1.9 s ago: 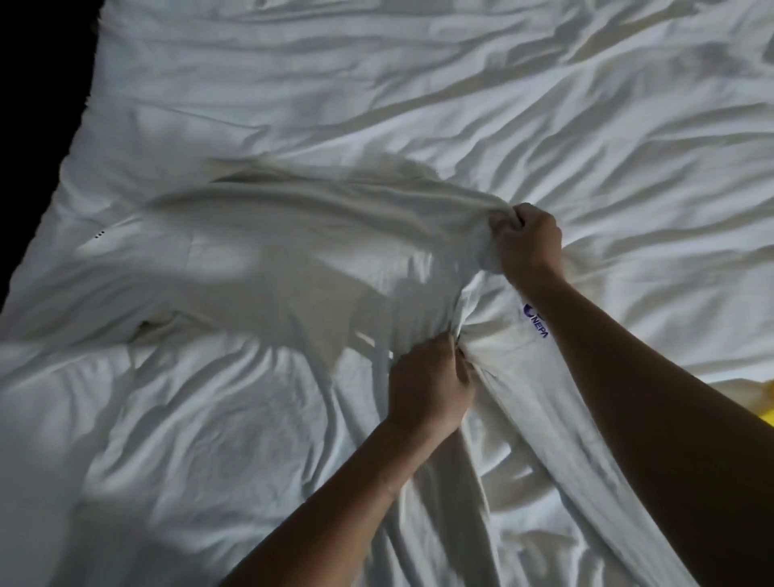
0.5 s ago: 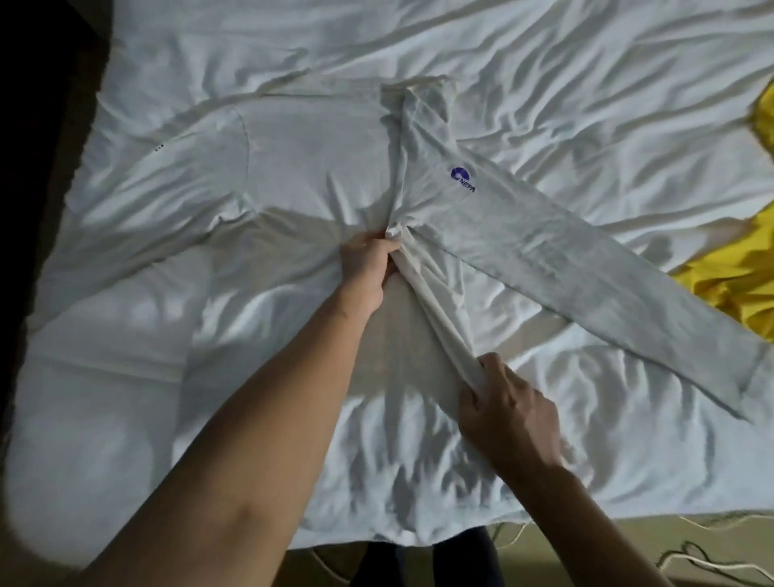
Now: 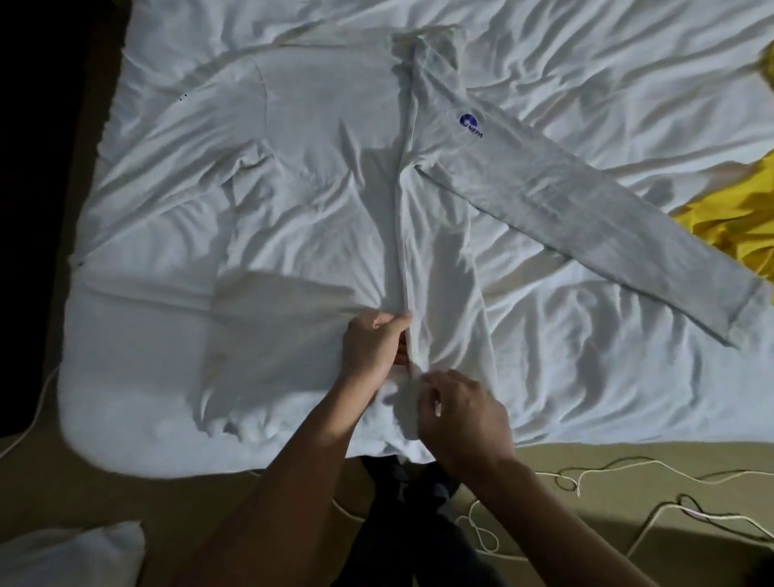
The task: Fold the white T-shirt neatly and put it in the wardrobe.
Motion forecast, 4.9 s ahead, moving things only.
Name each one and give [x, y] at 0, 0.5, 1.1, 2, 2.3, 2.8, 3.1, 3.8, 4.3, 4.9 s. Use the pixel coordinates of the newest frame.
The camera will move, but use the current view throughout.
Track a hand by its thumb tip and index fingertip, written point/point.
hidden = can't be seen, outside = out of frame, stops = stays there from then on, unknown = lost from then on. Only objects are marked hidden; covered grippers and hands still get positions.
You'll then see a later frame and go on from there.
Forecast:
white long-sleeved T-shirt: [357, 230] [352, 235] [359, 230] [345, 202] [340, 198] [355, 159] [372, 189] [363, 228] [343, 249] [343, 255]
left hand: [416, 310]/[408, 337] [398, 341]/[396, 365] [407, 333]/[396, 349] [252, 169]/[238, 182] [243, 169]/[245, 187] [311, 151]/[314, 165] [337, 197]/[332, 180] [284, 355]/[276, 338] [296, 408]/[282, 379] [277, 378]/[263, 410]
right hand: [427, 383]/[424, 382] [447, 363]/[461, 320] [442, 349]/[460, 306] [254, 102]/[263, 79] [250, 73]/[251, 67] [307, 9]/[311, 23] [326, 79]/[339, 73] [311, 255]/[331, 253] [312, 334]/[316, 343] [321, 364]/[337, 355]

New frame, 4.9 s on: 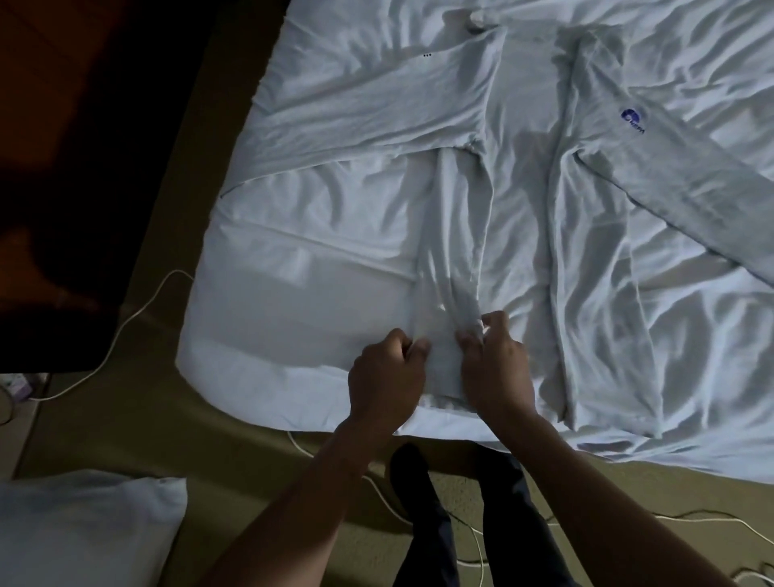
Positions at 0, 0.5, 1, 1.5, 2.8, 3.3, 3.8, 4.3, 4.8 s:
white long-sleeved T-shirt: [522, 218] [519, 213] [540, 213] [537, 206] [570, 180] [571, 188] [555, 206] [543, 201] [541, 211]
left hand: [422, 336]/[406, 365] [425, 333]/[420, 297] [560, 201]/[547, 219] [646, 132]/[626, 166] [560, 133]/[573, 126] [564, 209]/[577, 270] [555, 310]/[551, 323] [540, 287]/[536, 314] [578, 104]/[534, 128]
right hand: [467, 330]/[481, 324] [465, 340]/[487, 297] [598, 212]/[619, 189] [686, 176]/[712, 184] [659, 230]/[621, 223] [625, 269]/[600, 264] [620, 319]/[616, 310] [614, 310]/[626, 295] [629, 161]/[629, 164]

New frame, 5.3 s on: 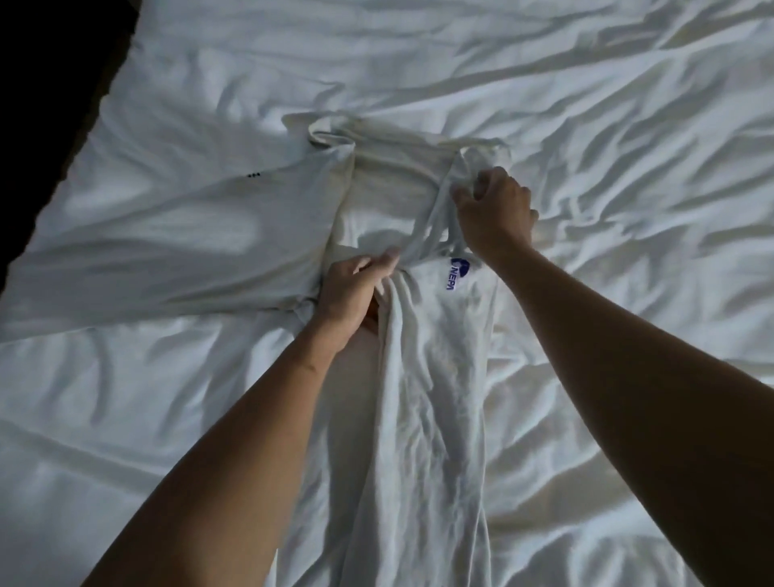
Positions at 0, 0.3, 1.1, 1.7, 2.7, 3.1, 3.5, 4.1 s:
white long-sleeved T-shirt: [393, 363] [394, 358] [393, 358] [383, 351] [367, 342] [354, 339] [333, 342] [341, 387]
left hand: [400, 252]/[390, 284] [401, 274]/[392, 288] [382, 258]/[377, 277] [272, 304]/[264, 317] [192, 255]/[189, 222] [206, 237]/[179, 229] [182, 227]/[179, 236] [203, 347]/[198, 335]
right hand: [464, 183]/[471, 187] [470, 157]/[480, 185] [406, 323]/[440, 278] [336, 206]/[337, 183] [321, 169]/[337, 153] [250, 296]/[262, 321] [251, 268]/[249, 278] [346, 280]/[335, 281]

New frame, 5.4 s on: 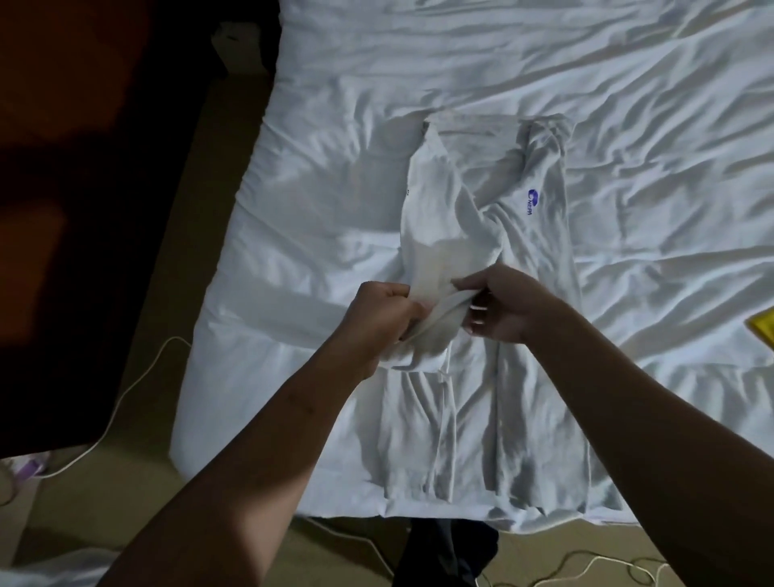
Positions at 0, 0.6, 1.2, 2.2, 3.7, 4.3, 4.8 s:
white long-sleeved T-shirt: [486, 303] [492, 313] [488, 312] [495, 312] [484, 293] [491, 270] [492, 263]
left hand: [429, 310]/[432, 313] [435, 336]/[421, 349] [443, 353]/[426, 366] [450, 354]/[436, 376] [424, 216]/[409, 231] [459, 137]/[453, 145] [452, 134]/[449, 130]
right hand: [454, 289]/[452, 283] [500, 325]/[495, 301] [492, 328]/[480, 321] [483, 431]/[483, 430] [492, 237]/[496, 234] [503, 217]/[503, 228] [496, 225]/[506, 201]

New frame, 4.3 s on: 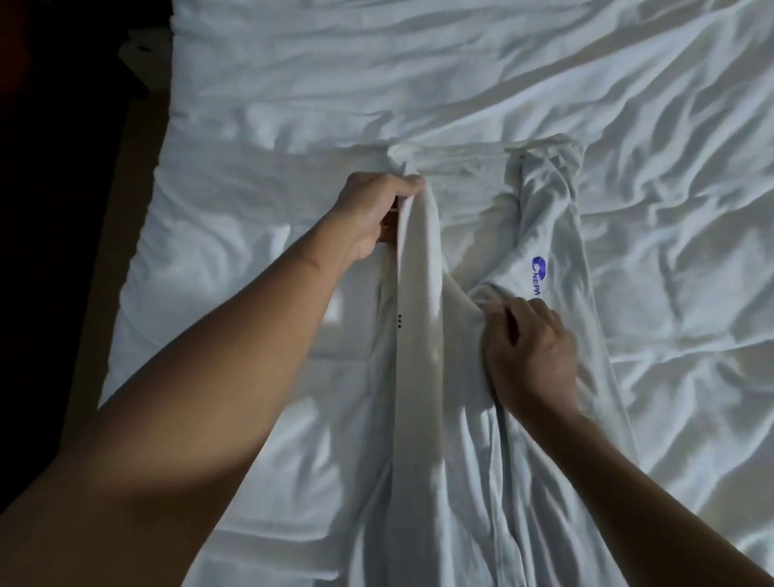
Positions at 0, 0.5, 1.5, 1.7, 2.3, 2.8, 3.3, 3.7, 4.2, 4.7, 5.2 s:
white long-sleeved T-shirt: [490, 387] [488, 364] [496, 455] [503, 486] [511, 532] [519, 549] [509, 498] [515, 517] [539, 548] [510, 363] [491, 264]
left hand: [423, 187]/[416, 197] [413, 176]/[408, 171] [411, 370]/[386, 372] [418, 441]/[405, 464] [412, 520]/[405, 521] [402, 564]/[387, 509] outside outside outside [389, 299]/[398, 308] [417, 171]/[408, 163]
right hand: [500, 307]/[500, 319] [490, 317]/[500, 275] [508, 404]/[516, 351] [518, 493]/[526, 425] [483, 555]/[499, 518] [517, 568]/[525, 511] outside outside outside [590, 313]/[560, 283] [559, 157]/[530, 146]

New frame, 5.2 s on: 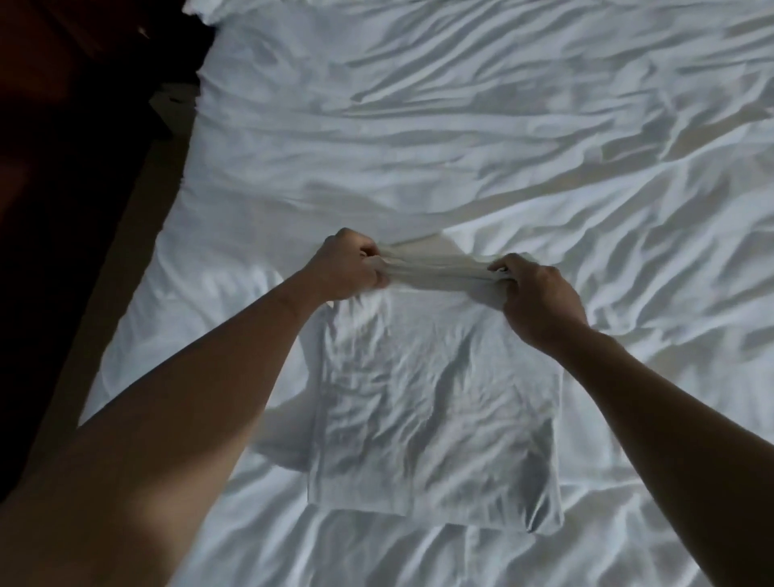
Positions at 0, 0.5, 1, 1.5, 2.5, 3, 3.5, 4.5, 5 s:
white long-sleeved T-shirt: [439, 387] [441, 367] [451, 368] [451, 368] [447, 384] [429, 384] [206, 370] [206, 429] [232, 418]
left hand: [389, 279]/[382, 271] [404, 267]/[385, 241] [428, 319]/[423, 281] [420, 373]/[412, 330] [549, 359]/[506, 351] [462, 331]/[451, 324] [186, 316]/[190, 314] [144, 372]/[144, 373] [174, 315]/[175, 325]
right hand: [515, 285]/[492, 269] [511, 268]/[500, 255] [453, 339]/[462, 296] [464, 379]/[478, 338] [519, 454]/[524, 471] [442, 430]/[463, 458] [134, 414]/[146, 447] [319, 371]/[339, 394] [321, 304]/[345, 315]

